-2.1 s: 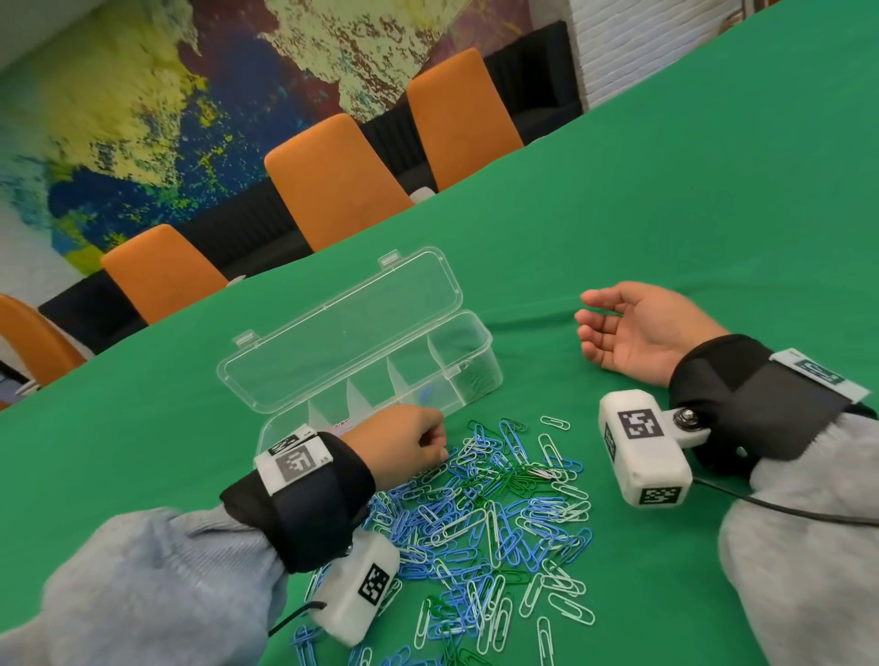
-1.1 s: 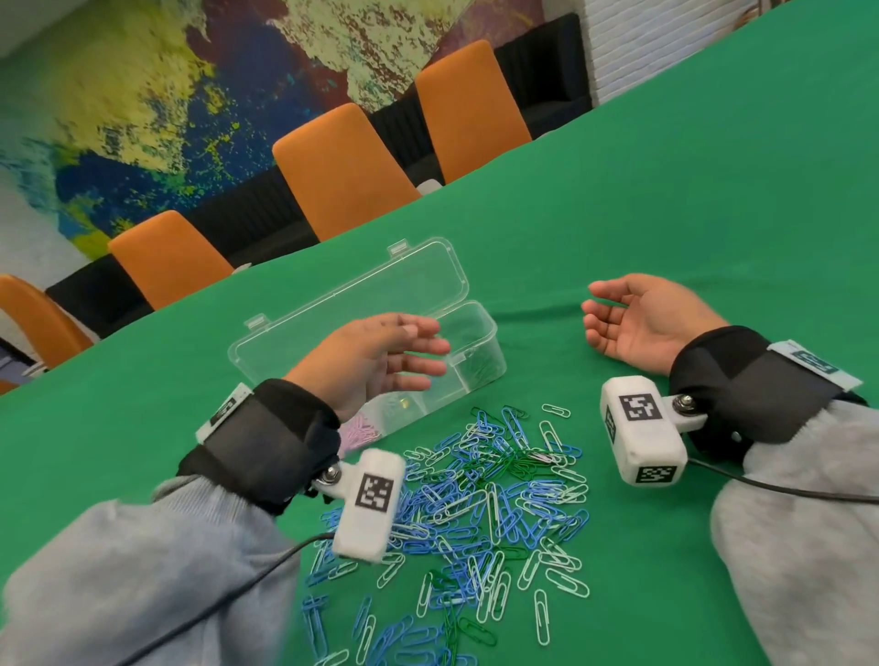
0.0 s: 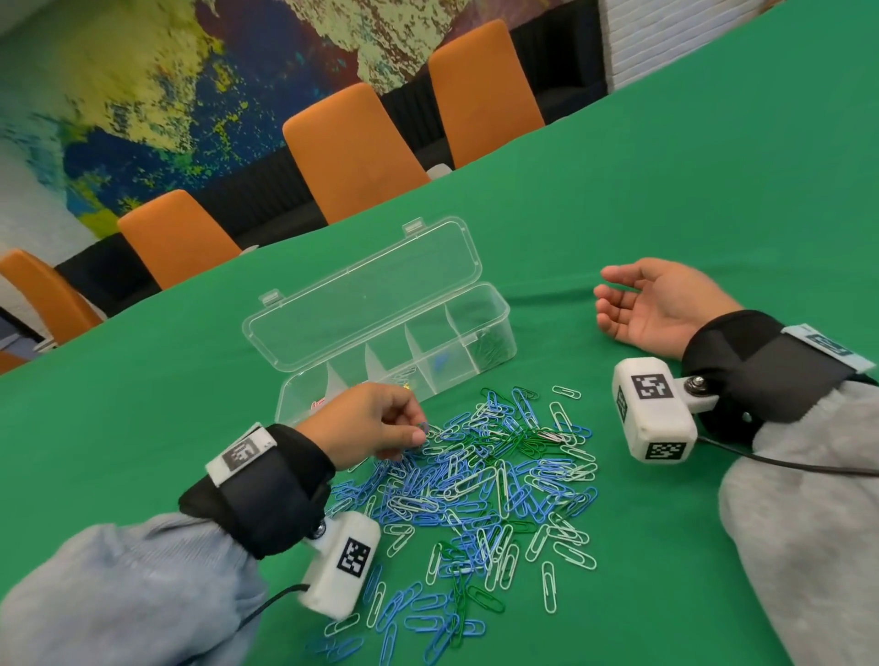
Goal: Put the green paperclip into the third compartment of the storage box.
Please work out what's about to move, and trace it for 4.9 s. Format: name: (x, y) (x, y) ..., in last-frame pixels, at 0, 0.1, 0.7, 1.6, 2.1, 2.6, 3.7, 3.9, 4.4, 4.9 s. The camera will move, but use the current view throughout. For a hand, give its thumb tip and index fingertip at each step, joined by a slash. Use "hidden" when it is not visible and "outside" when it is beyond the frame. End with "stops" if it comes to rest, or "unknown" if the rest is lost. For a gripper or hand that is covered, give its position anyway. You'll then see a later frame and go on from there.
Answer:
left hand: (424, 437)/(423, 433) (419, 425)/(415, 418) (434, 423)/(428, 419) (455, 333)/(464, 327) (386, 477)/(404, 486) (424, 449)/(455, 466) (453, 437)/(460, 432) (472, 451)/(462, 433) (475, 458)/(461, 448) (454, 457)/(448, 460)

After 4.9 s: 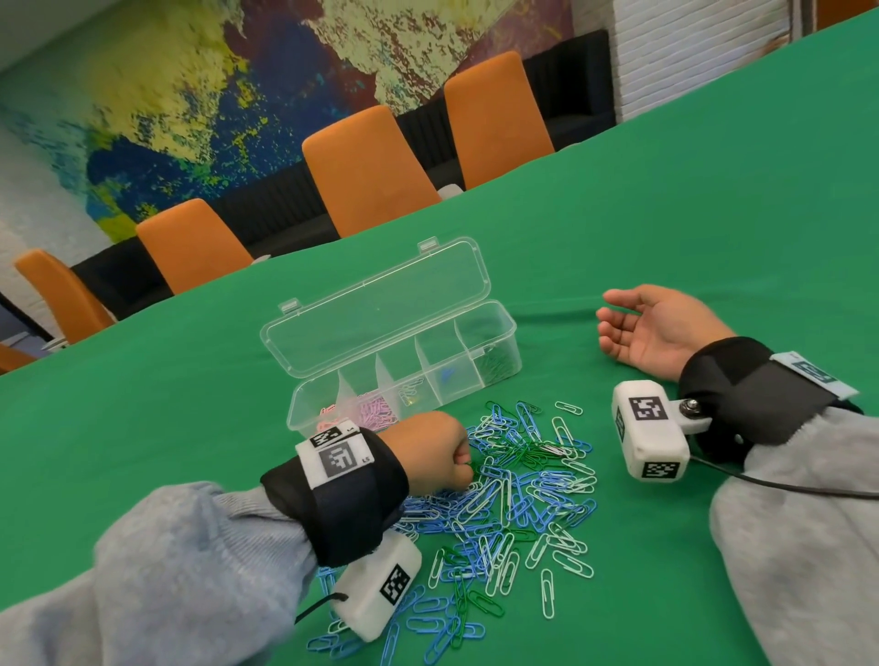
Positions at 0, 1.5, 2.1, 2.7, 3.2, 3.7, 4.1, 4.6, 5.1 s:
bunch of green paperclips: (533, 457) (533, 457) (533, 457) (533, 457) (533, 457) (491, 423) (451, 391) (457, 329) hidden
left hand: (459, 465)/(453, 468) (485, 452)/(491, 434) (494, 433)/(487, 432) (473, 406)/(463, 401) (526, 465)/(509, 442) (515, 444)/(497, 451) (468, 382)/(460, 392) (429, 285)/(470, 303) (443, 278)/(472, 292)

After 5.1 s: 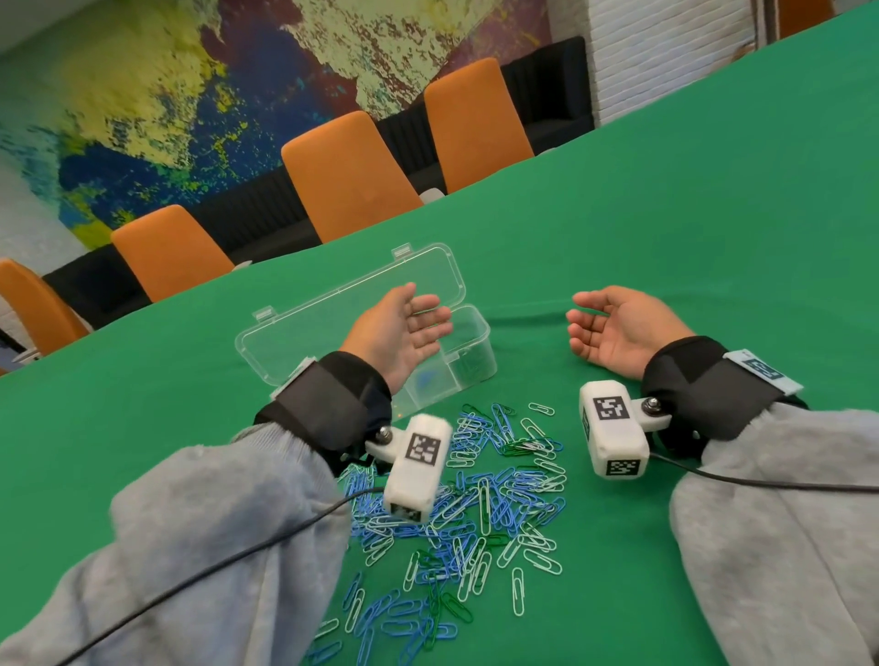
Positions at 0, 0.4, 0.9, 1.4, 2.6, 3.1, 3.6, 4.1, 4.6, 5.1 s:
white paperclip: hidden hidden hidden hidden hidden hidden (335, 367) (328, 382) (355, 379) (406, 369)
left hand: (417, 285)/(446, 299) (505, 443)/(508, 431) (499, 442)/(493, 440) (481, 426)/(466, 432) (493, 406)/(501, 406) (481, 433)/(477, 434) (327, 359)/(329, 364) (318, 375)/(324, 380) (342, 385)/(344, 383) (394, 386)/(391, 389)

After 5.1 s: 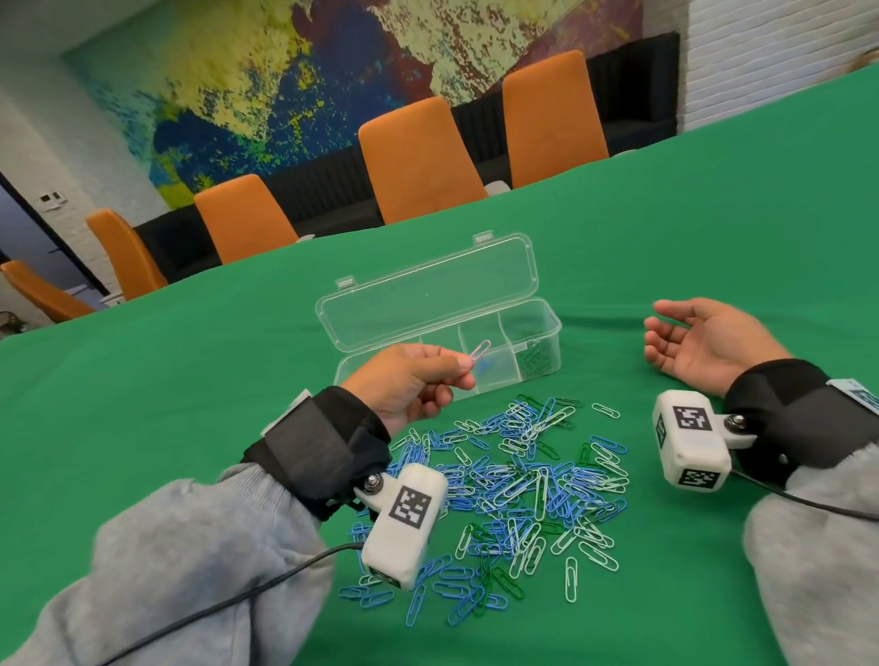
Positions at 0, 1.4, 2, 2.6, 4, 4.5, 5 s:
left hand: (465, 365)/(463, 367) (545, 457)/(544, 449) (524, 477)/(533, 463) (524, 431)/(517, 436) (591, 471)/(580, 456) (603, 466)/(578, 453) (587, 447)/(577, 454)

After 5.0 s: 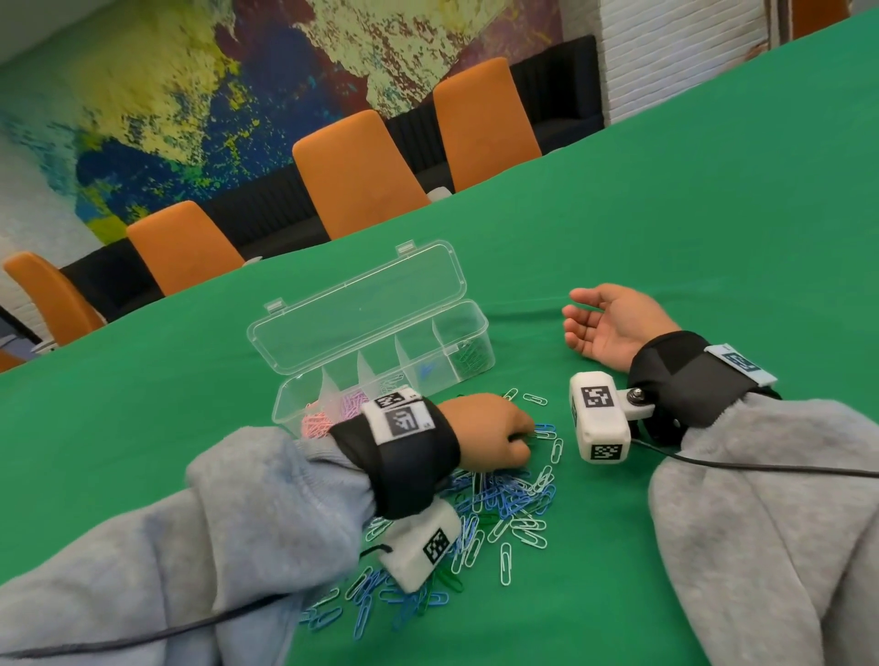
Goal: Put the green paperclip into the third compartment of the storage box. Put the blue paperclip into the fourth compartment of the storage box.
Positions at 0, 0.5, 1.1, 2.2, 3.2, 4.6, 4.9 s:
green paperclips: hidden hidden (471, 403) (471, 403) (464, 372) hidden hidden
left hand: (519, 437)/(508, 444) (456, 314)/(453, 328) (363, 316)/(383, 310) (255, 424)/(257, 426) stops
right hand: (583, 299)/(571, 295) (583, 300)/(570, 297) (585, 303)/(573, 299) (486, 377)/(475, 381) (469, 394)/(451, 379) (515, 420)/(506, 412) (501, 401)/(495, 394)

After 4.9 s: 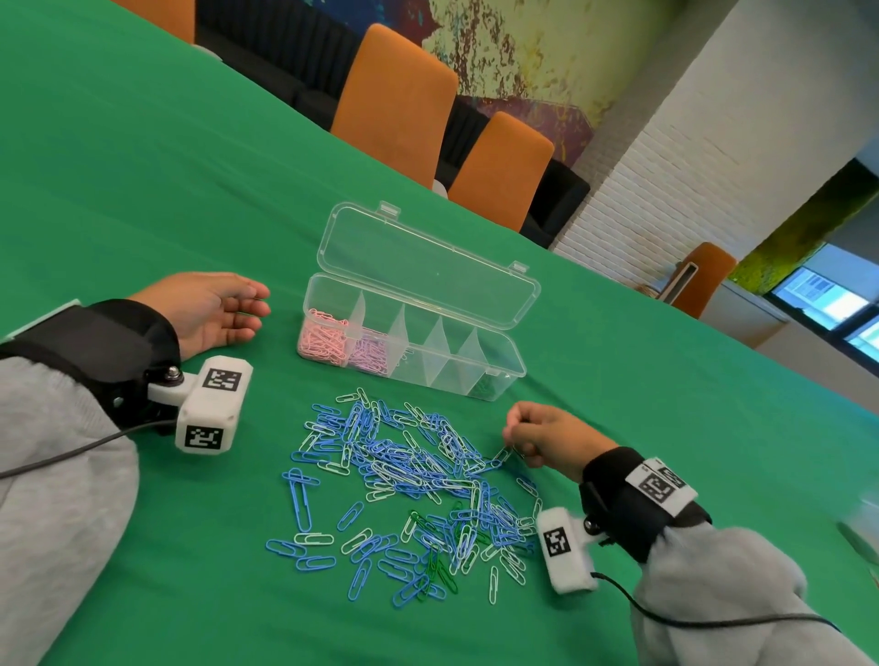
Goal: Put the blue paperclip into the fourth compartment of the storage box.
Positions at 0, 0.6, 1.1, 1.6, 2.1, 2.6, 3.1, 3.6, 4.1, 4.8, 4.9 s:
green paperclip: hidden hidden hidden hidden hidden hidden hidden hidden hidden (512, 386) (522, 361)
right hand: (502, 437)/(512, 432) (486, 441)/(487, 450) (493, 447)/(498, 451) (538, 329)/(536, 320) (507, 357)/(497, 349) (476, 422)/(476, 428) (473, 422)/(474, 420) (464, 405)/(468, 401) (442, 435)/(453, 435) (512, 381)/(508, 368) (539, 344)/(524, 334)

